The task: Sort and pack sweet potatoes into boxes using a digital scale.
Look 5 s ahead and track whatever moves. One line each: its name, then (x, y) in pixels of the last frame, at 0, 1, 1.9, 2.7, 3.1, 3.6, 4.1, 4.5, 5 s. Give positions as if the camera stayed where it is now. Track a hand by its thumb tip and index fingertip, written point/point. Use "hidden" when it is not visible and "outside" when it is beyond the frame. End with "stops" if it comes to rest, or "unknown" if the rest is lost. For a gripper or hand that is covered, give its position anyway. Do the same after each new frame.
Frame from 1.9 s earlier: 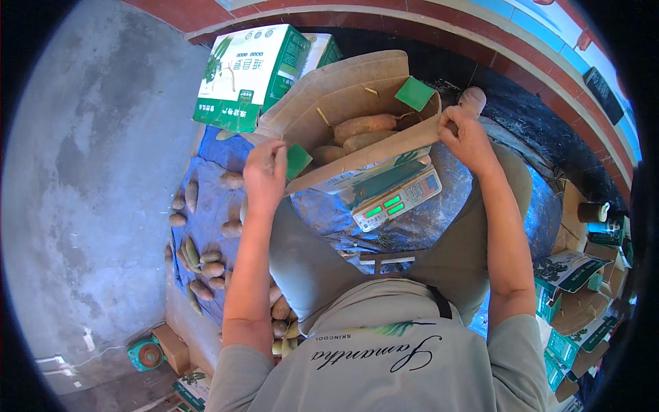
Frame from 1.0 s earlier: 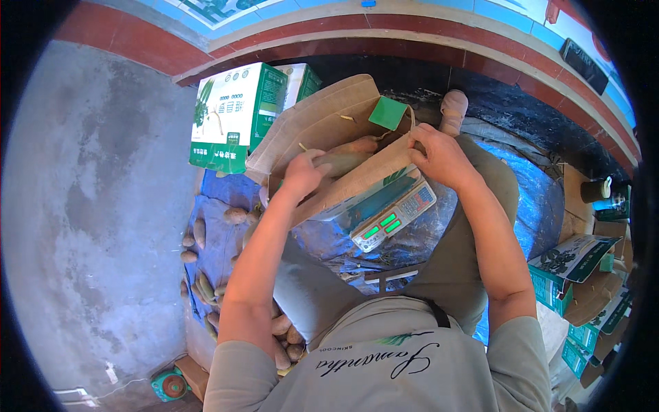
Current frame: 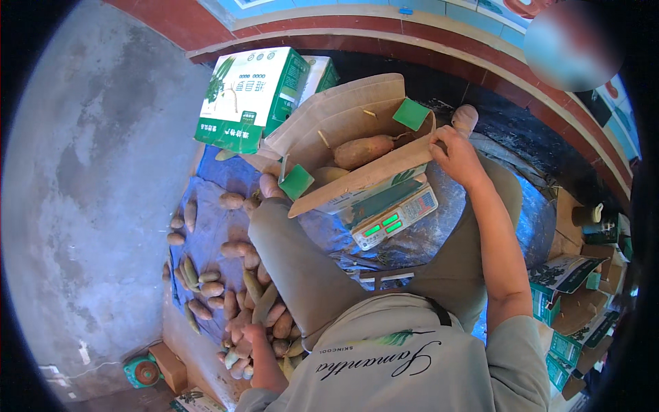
green and white cardboard box: (348, 152) (344, 163) (350, 149) (373, 156) (477, 161) (537, 212) (541, 206) (528, 207) (528, 209)
long greenish sweet potato: (265, 305) (283, 297) hidden hidden hidden hidden hidden hidden hidden
left hand: (258, 320)/(249, 321) (259, 277)/(255, 273) (286, 197)/(279, 180) (321, 180)/(315, 180) (419, 154)/(416, 150) (501, 210)/(501, 210) (281, 167)/(279, 154) (236, 215)/(225, 204) (242, 213)/(232, 201)
right hand: (437, 147)/(438, 143) (470, 95)/(471, 90) (373, 103)/(374, 93) (386, 116)/(386, 116) (515, 140)/(519, 143) (560, 195)/(562, 195) (479, 159)/(483, 151) (456, 187)/(456, 186) (460, 196)/(463, 195)

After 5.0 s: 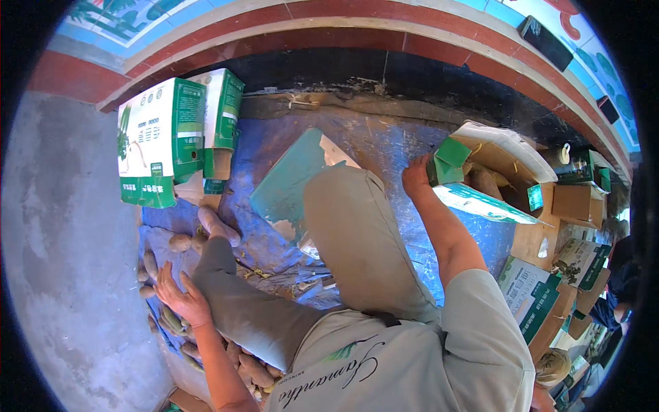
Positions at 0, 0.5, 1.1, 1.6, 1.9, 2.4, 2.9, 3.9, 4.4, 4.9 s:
green and white cardboard box: (490, 177) (493, 196) (518, 231) (541, 345) stops
green and white cardboard box with torn flap: hidden hidden hidden hidden hidden hidden hidden (538, 214) (488, 196) (491, 194)
left hand: (183, 274)/(170, 264) (181, 272)/(172, 265) (177, 270)/(169, 262) (187, 261)/(179, 255) (187, 259)/(180, 256) (187, 254)/(183, 252) (195, 249)/(190, 246) (180, 227)/(180, 219) (188, 222)/(188, 215) (191, 226)/(191, 219)
right hand: (411, 175)/(414, 172) (425, 210)/(430, 205) (481, 284)/(483, 281) (450, 227)/(450, 222) (452, 140)/(450, 140) (321, 96)/(318, 97) (322, 118)/(322, 113) (415, 141)/(416, 127) (463, 180)/(468, 171) (514, 192)/(526, 185)

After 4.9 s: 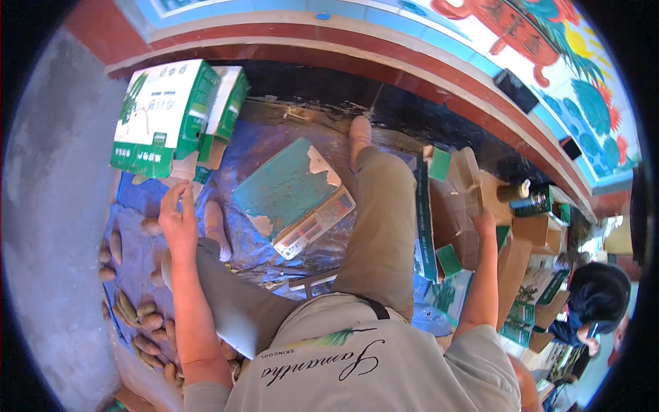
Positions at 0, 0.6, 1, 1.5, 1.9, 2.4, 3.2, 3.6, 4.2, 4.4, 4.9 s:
green and white cardboard box with torn flap: (451, 214) (478, 178) (435, 75) (230, 199) (227, 188) (240, 187) (253, 180) (248, 187) (240, 199) stops
left hand: (189, 191)/(189, 186) (193, 187)/(189, 184) (186, 189)/(183, 186) (171, 195)/(182, 190) (206, 205)/(203, 203) (222, 209)/(218, 209) (220, 200)/(210, 196) (218, 196)/(208, 193) (217, 185)/(212, 188) stops
right hand: (472, 213)/(483, 208) (518, 175)/(515, 170) (537, 74)/(531, 61) (285, 106)/(283, 101) (253, 130)/(241, 120) (296, 219)/(276, 190) (325, 179)/(320, 182) (329, 176)/(327, 178) (311, 197)/(306, 173) (302, 190)/(305, 167) (300, 170)/(304, 159)

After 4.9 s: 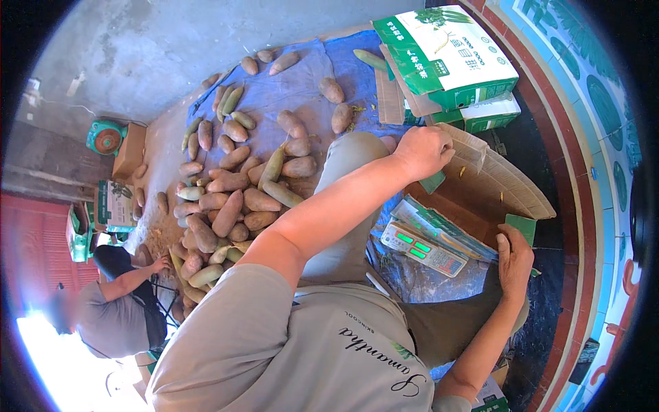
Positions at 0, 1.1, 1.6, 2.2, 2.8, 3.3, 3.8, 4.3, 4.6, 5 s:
left hand: (451, 153)/(446, 150) (293, 207)/(290, 203) (301, 240)/(293, 225) (296, 253)/(290, 230) (291, 240)/(279, 227) (299, 249)/(294, 229) stops
right hand: (503, 233)/(506, 228) (509, 226)/(510, 223) (514, 227)/(512, 223) stops

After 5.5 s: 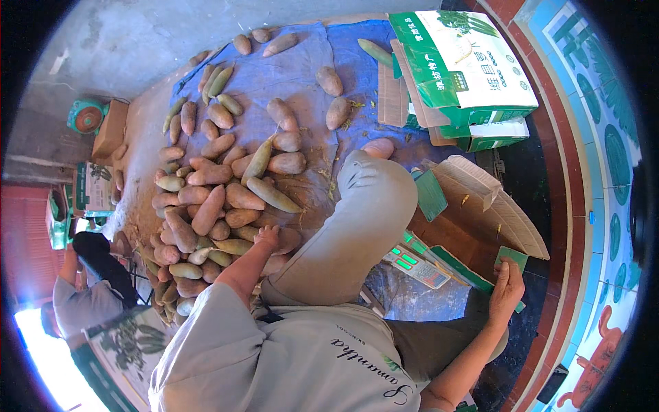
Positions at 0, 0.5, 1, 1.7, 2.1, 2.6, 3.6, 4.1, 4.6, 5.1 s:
green and white cardboard box with torn flap: (474, 224) (475, 225) (474, 225) (471, 227) (471, 229) (472, 225) (479, 237) (484, 248) (482, 241) (485, 240)
large reddish-brown sweet potato: (287, 240) (287, 240) (287, 240) (287, 240) (287, 240) (289, 235) (278, 201) (338, 112) (481, 230) (456, 231)
left hand: (283, 248)/(279, 228) (283, 243)/(281, 228) (285, 248)/(281, 228) (283, 250)/(274, 227) (285, 253)/(273, 227) (300, 240)/(276, 219) (286, 215)/(271, 193) (311, 137)/(282, 88) (472, 232)/(475, 183) (442, 242)/(458, 209)
right hand: (509, 265)/(504, 261) (507, 265)/(504, 262) (508, 264)/(505, 261) (508, 264)/(504, 259) (512, 263)/(506, 260) (510, 262)/(506, 260) (492, 271)/(498, 267) (468, 288)/(488, 272) (465, 282)/(479, 279) (464, 280)/(476, 277)

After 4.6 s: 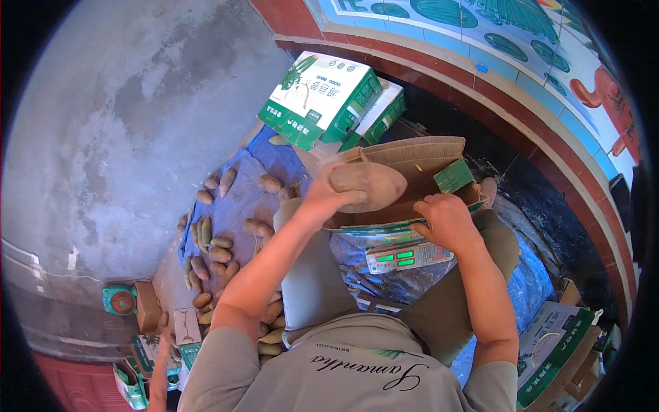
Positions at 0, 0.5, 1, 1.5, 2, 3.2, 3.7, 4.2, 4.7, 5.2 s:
large reddish-brown sweet potato: (368, 186) (395, 204) (406, 209) (404, 205) (404, 205) (404, 205) (404, 205) (404, 205) (404, 205) hidden
left hand: (364, 194)/(348, 166) (392, 220)/(389, 189) (390, 225)/(395, 199) (387, 185)/(387, 173) (363, 168)/(355, 158) (360, 149)/(350, 147) (358, 155)/(350, 150) (346, 152)/(337, 143) (307, 138)/(302, 130) (283, 227)/(286, 225)
right hand: (418, 229)/(427, 216) (416, 228)/(425, 217) (421, 223)/(426, 216) (423, 216)/(429, 213) (423, 211)/(429, 210) (432, 205)/(428, 201) (420, 214)/(424, 205) (423, 213)/(435, 198) (417, 209)/(430, 199) (405, 207)/(422, 203)

